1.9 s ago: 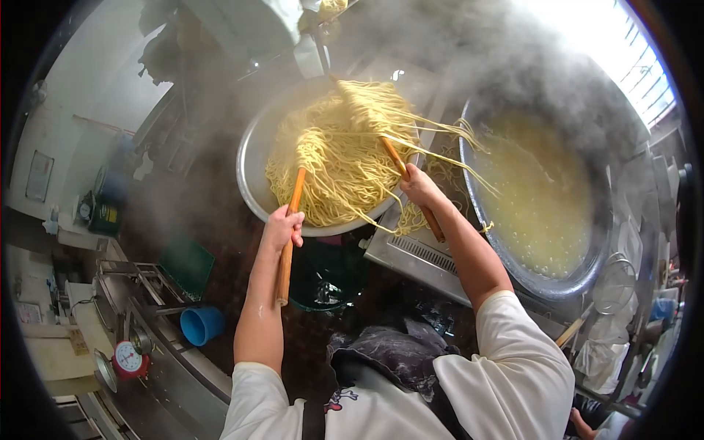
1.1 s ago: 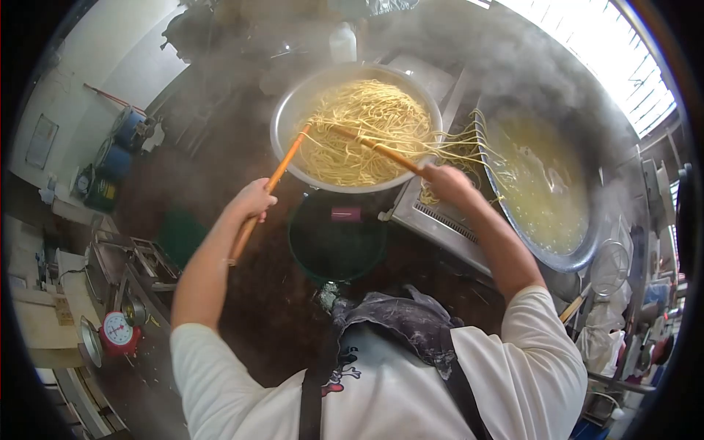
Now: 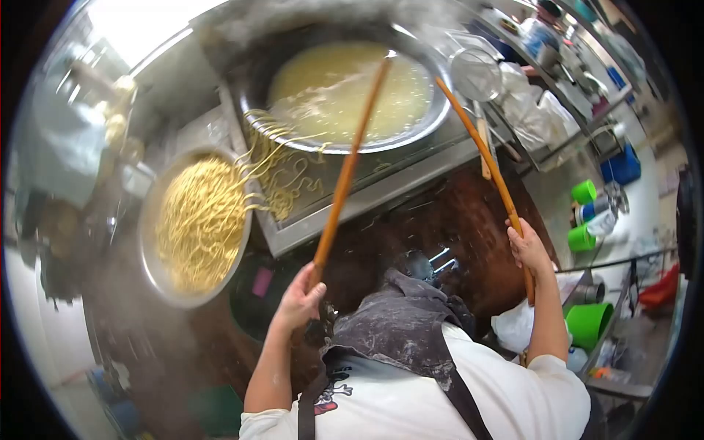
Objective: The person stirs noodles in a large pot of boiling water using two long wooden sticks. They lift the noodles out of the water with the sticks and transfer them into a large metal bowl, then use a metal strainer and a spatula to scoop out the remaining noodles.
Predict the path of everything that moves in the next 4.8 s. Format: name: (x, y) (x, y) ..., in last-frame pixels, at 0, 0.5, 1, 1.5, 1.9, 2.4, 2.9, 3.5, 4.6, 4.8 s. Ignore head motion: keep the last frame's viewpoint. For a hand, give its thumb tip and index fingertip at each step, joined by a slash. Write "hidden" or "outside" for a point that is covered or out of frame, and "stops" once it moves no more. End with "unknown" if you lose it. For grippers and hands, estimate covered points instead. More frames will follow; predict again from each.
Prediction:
long wooden stick: (348, 176) (430, 171) (448, 140) (446, 155) stops
long wooden stick: (495, 176) (452, 167) (449, 147) stops
all-metal mesh strainer: (480, 102) (480, 102) (481, 101) (489, 89) (519, 67) (451, 47) (383, 49) (338, 84) (263, 84) (371, 41)
wooden-handled mesh strainer: (479, 109) (479, 109) (479, 109) (475, 98) (470, 97) (469, 104) stops
left hand: (325, 289)/(315, 263) (441, 177)/(429, 174) (462, 160)/(453, 139) (490, 153)/(481, 154) (486, 150)/(476, 152) (485, 154)/(471, 159) (462, 154)/(455, 153) (392, 205)/(389, 207) (340, 237)/(338, 234) (336, 265)/(336, 261)
right hand: (509, 230)/(507, 228) (455, 166)/(456, 170) (485, 158)/(489, 161) (492, 142)/(493, 148) (518, 134)/(524, 132) (482, 100)/(483, 91) (406, 61)/(412, 62) (377, 109)/(379, 107) (333, 142)/(335, 136) (409, 87)/(415, 86)

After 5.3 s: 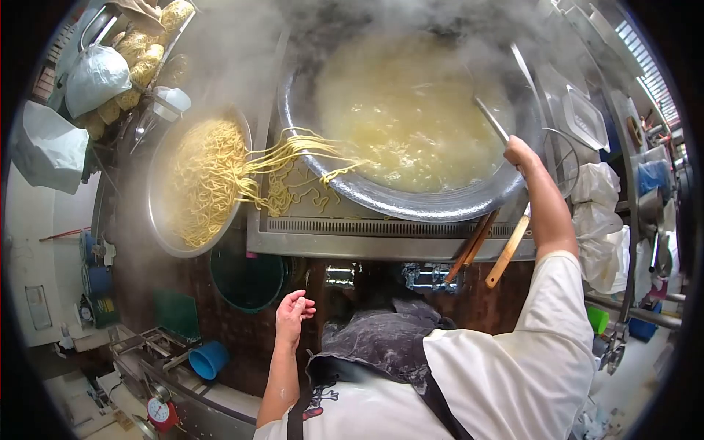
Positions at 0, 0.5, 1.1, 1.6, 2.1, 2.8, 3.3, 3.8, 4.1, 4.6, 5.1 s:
all-metal mesh strainer: (476, 100) (420, 161) (335, 196) (208, 170) (513, 91) (384, 106) (300, 157) (269, 144) (461, 198) (402, 151) (399, 90)
left hand: (302, 298)/(304, 292) (298, 301)/(300, 293) (271, 329)/(273, 320) (283, 320)/(284, 308) (299, 300)/(301, 292) (298, 251)/(279, 229) (287, 289)/(274, 261) (256, 316)/(241, 295) (279, 305)/(268, 285) (303, 286)/(291, 269) (311, 279)/(297, 260)
right hand: (517, 160)/(516, 157) (456, 228)/(456, 222) (365, 282)/(373, 280) (288, 244)/(292, 232) (516, 152)/(523, 148) (418, 169)/(420, 164) (332, 246)/(339, 241) (375, 244)/(383, 225) (544, 292)/(552, 271) (457, 216)/(460, 206) (464, 131)/(462, 130)

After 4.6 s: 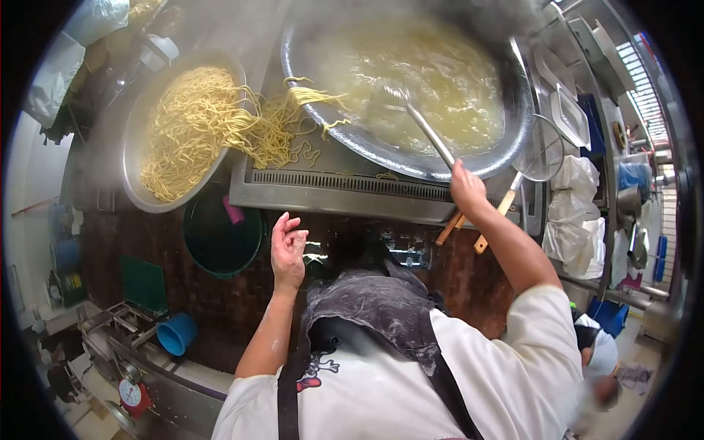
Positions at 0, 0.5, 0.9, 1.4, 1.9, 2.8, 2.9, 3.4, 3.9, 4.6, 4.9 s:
all-metal mesh strainer: (409, 107) (415, 50) (508, 121) (455, 108) (425, 35) (492, 56) (467, 48) (410, 93) (366, 122) (278, 38) (496, 45)
left hand: (302, 233)/(288, 214) (316, 222)/(299, 201) (320, 228)/(309, 206) (315, 212)/(302, 196) (339, 206)/(323, 187) (311, 236)/(294, 220) unknown
right hand: (459, 174)/(460, 166) (473, 96)/(469, 96) (583, 213)/(585, 189) (502, 166)/(503, 162) (465, 75)/(464, 74) (505, 95)/(506, 95) (482, 83)/(483, 85) (444, 138)/(444, 136) (389, 197)/(398, 197) (334, 129)/(339, 130) (503, 111)/(506, 109)

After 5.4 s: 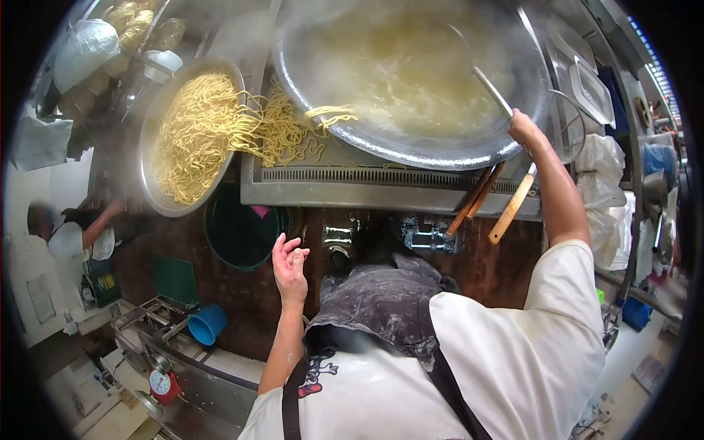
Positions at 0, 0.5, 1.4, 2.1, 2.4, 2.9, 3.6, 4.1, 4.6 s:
all-metal mesh strainer: (475, 69) (426, 126) (206, 107) (510, 94) (448, 129) (315, 132) (475, 25) (472, 52) (368, 66)
left hand: (299, 250)/(285, 233) (283, 259)/(271, 241) (265, 275)/(252, 257) (285, 249)/(271, 231) (291, 257)/(279, 239) unknown
right hand: (512, 124)/(512, 117) (463, 209)/(464, 200) (293, 185)/(298, 169) (533, 158)/(534, 154) (471, 210)/(475, 207) (350, 234)/(358, 232) (488, 118)/(497, 114) (482, 80)/(481, 82) (391, 130)/(397, 132)

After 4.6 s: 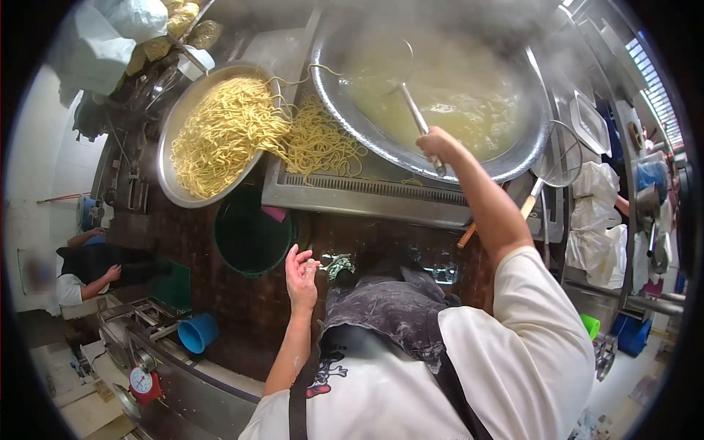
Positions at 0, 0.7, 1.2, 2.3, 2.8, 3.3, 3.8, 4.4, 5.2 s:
all-metal mesh strainer: (403, 86) (219, 75) (247, 149) (563, 166) (553, 186) (554, 192) (551, 193) (538, 194) (538, 194)
wooden-handled mesh strainer: (539, 186) (539, 186) (539, 186) (560, 198) (542, 187) (547, 197) stops
long metal spatula: (545, 220) (545, 220) (545, 220) (545, 220) (545, 220) (545, 220) (565, 244) (608, 214) (299, 54)
left hand: (311, 261)/(297, 245) (264, 298)/(252, 281) (296, 293)/(293, 276) (522, 246)/(512, 245) (518, 243)/(505, 249) (527, 249)/(511, 243) (530, 262)/(517, 244) (508, 273)/(501, 257) (295, 95)/(289, 92)
right hand: (417, 143)/(422, 146) (292, 179)/(293, 164) (312, 247)/(316, 231) (530, 249)/(530, 252) (518, 240)/(516, 241) (549, 249)/(548, 249) (568, 285)/(568, 282) (586, 284)/(598, 268) (282, 79)/(286, 78)

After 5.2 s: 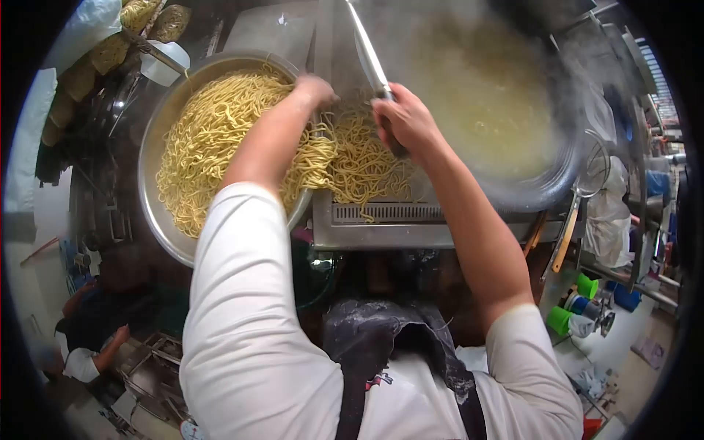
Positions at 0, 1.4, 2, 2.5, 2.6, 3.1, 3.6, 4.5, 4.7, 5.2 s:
long metal spatula: (366, 49) (397, 207) (411, 272) (404, 281) (380, 284) (412, 280) (533, 229) (425, 220) (427, 198) (447, 182)
left hand: (338, 101)/(323, 94) (352, 308)/(324, 287) (307, 347)/(288, 328) (292, 347)/(276, 326) (289, 348)/(273, 326) (316, 341)/(301, 318) (352, 274)/(327, 261) (359, 214)/(340, 195) (329, 193)/(307, 176) (335, 175)/(333, 145)
right hand: (373, 103)/(372, 97) (430, 274)/(432, 245) (422, 335)/(434, 307) (390, 335)/(403, 315) (379, 345)/(393, 320) (428, 351)/(424, 333) (584, 254)/(575, 239) (487, 257)/(479, 237) (511, 255)/(502, 229) (484, 283)/(485, 277)

